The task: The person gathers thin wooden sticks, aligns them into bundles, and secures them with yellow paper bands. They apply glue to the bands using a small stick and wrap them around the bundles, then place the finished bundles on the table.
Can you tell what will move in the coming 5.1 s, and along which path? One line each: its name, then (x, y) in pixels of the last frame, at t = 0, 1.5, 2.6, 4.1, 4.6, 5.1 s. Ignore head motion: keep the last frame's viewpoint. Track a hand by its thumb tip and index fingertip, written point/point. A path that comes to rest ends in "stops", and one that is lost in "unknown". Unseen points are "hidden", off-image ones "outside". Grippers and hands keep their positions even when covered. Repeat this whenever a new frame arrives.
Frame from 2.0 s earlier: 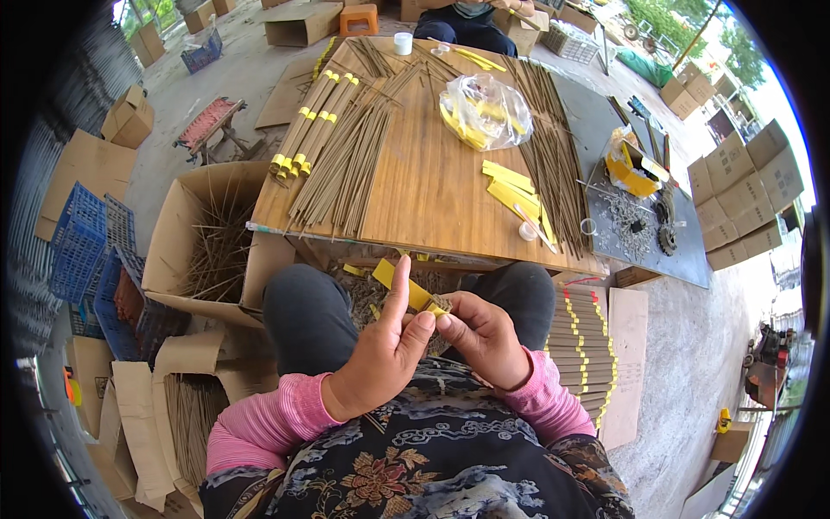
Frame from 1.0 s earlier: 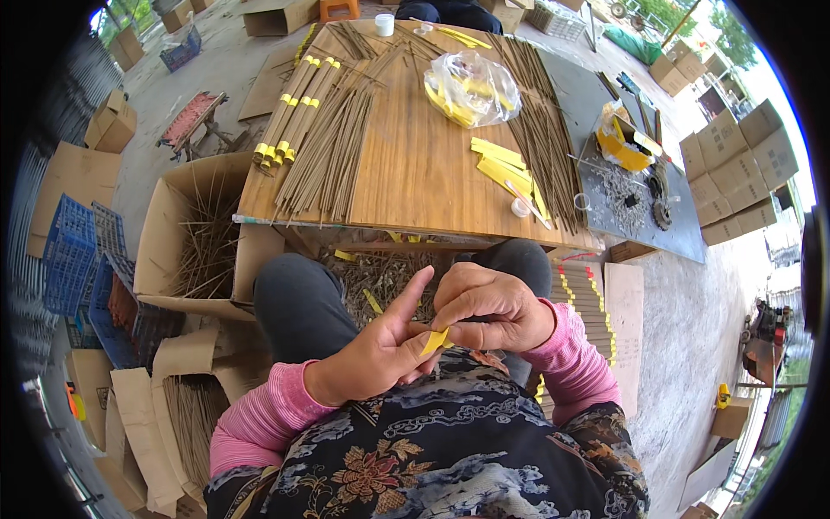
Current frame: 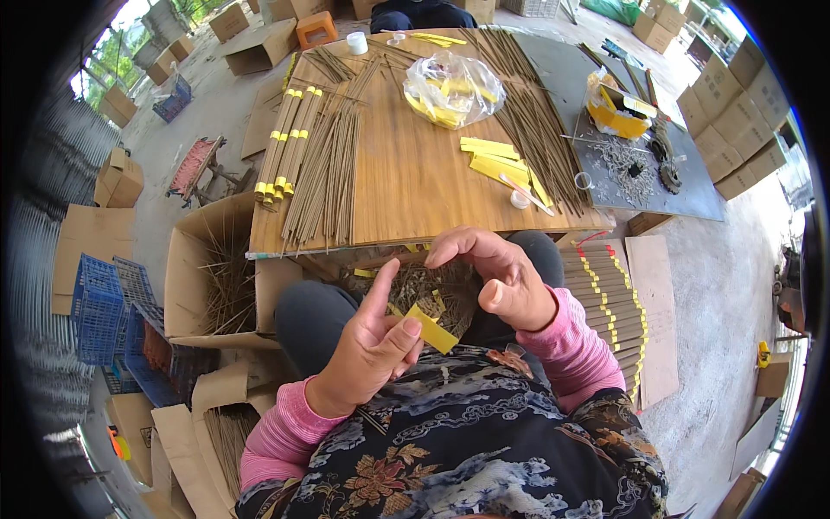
bundle of thin wooden sticks: (396, 348) (463, 294) (433, 250) (418, 257) (395, 287) (386, 315)
yellow paper band: (429, 330) (464, 295) (434, 209) (395, 197) (358, 212) (345, 245)
flat glue applicator stick: (527, 193) (527, 193) (528, 188) (548, 195) (428, 220) (390, 251)
left hand: (414, 317)/(405, 276) (458, 290)/(473, 283) (426, 205)/(433, 189) (379, 189)/(394, 173) (328, 213)/(365, 195) (317, 241)/(350, 213)
right hand: (481, 299)/(441, 268) (463, 315)/(468, 221) (543, 208)/(545, 205) (567, 210)/(562, 210) (482, 234)/(469, 224) (448, 258)/(429, 254)

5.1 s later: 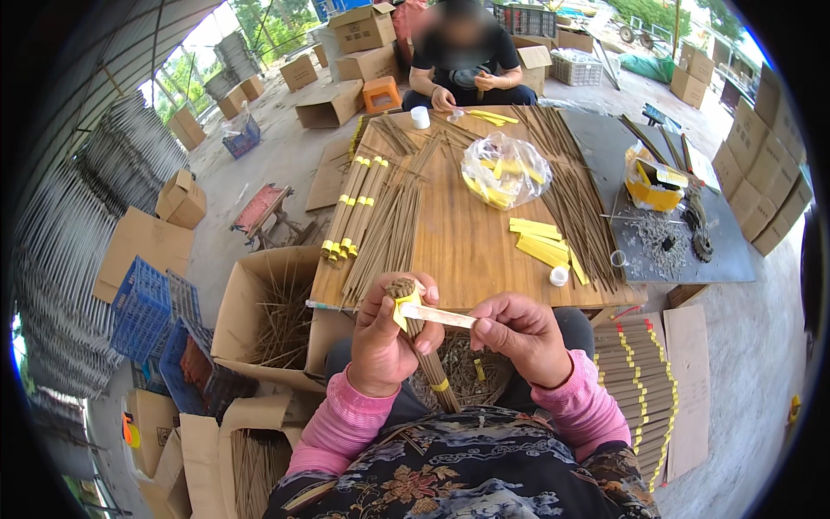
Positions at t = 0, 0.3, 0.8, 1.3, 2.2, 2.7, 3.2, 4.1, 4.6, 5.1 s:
bundle of thin wooden sticks: (431, 365) (427, 368) (428, 364) (427, 360) (429, 361) (431, 362) (432, 336) (469, 323) (464, 360) (459, 368)
yellow paper band: (406, 308) (401, 310) (405, 305) (398, 304) (395, 302) (396, 305) (400, 280) (479, 297) (467, 325) (462, 328)
flat glue applicator stick: (440, 317) (428, 325) (423, 336) (436, 310) (456, 320) (422, 331) (561, 261) (567, 276) stops
left hand: (385, 302)/(413, 284) (381, 307)/(409, 288) (381, 299)/(414, 281) (375, 301)/(408, 285) (369, 300)/(407, 289) (370, 298)/(409, 290) (381, 286)/(406, 268) (477, 299)/(477, 284) (455, 324)/(477, 314) (442, 321)/(482, 317)
right hand: (485, 326)/(471, 322) (475, 333)/(461, 331) (469, 340)/(456, 338) (471, 333)/(473, 319) (493, 337)/(486, 327) (464, 348)/(461, 337) (573, 280)/(574, 276) (501, 321)/(520, 271) (466, 344)/(468, 294) (466, 346)/(472, 306)

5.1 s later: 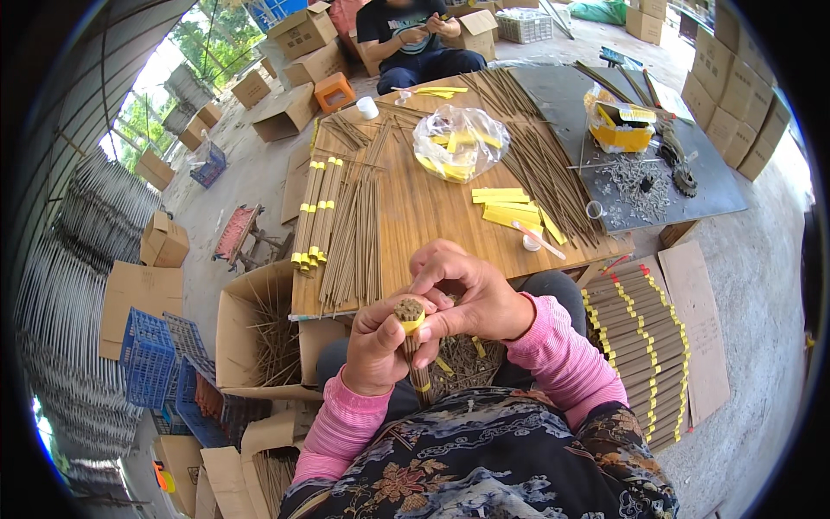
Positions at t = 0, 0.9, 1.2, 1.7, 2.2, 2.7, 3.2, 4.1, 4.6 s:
bundle of thin wooden sticks: (418, 366) (412, 367) (412, 369) (393, 365) (356, 300) (474, 273) (389, 322) (386, 329) (383, 337)
yellow paper band: (412, 324) (406, 325) (406, 329) (376, 310) (254, 252) (323, 270) (460, 386) (467, 397) hidden
left hand: (387, 322)/(433, 309) (385, 322)/(428, 307) (376, 324)/(428, 302) (349, 306)/(403, 277) (239, 267)/(258, 234) (320, 269)/(351, 246) (342, 263)/(345, 225) (305, 246)/(321, 223) (294, 245)/(310, 222)
right hand: (422, 342)/(421, 298) (420, 334)/(406, 296) (424, 329)/(407, 300) (424, 284)/(403, 259) (421, 365)/(416, 363) (473, 279)/(467, 227) (385, 348)/(387, 339) (377, 349)/(384, 346) (376, 354)/(382, 349)

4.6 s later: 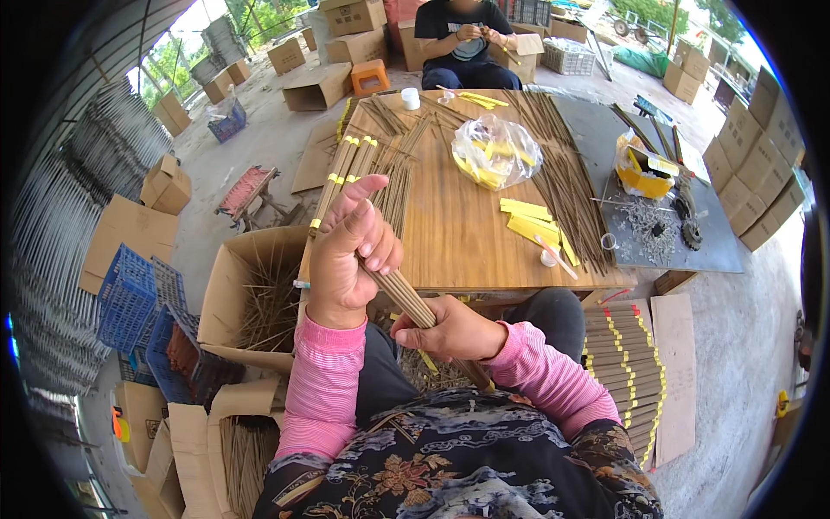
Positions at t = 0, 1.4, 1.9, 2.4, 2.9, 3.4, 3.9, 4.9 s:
bundle of thin wooden sticks: (420, 311) (420, 287) (417, 305) (418, 301) (423, 299) (418, 300) (419, 290) (461, 343)
left hand: (364, 197)/(381, 180) (394, 214)/(376, 184) (374, 204)/(388, 190) (382, 207)/(392, 192) (344, 232)/(386, 172) (420, 246)/(406, 208) (451, 259)/(433, 233) (480, 346)/(483, 318)
right hand: (400, 330)/(405, 327) (399, 305)/(409, 302) (391, 319)/(399, 314) (396, 329)/(402, 285) (397, 313)/(399, 308) (401, 318)/(398, 296) (408, 316)/(404, 286) (480, 316)/(489, 315)

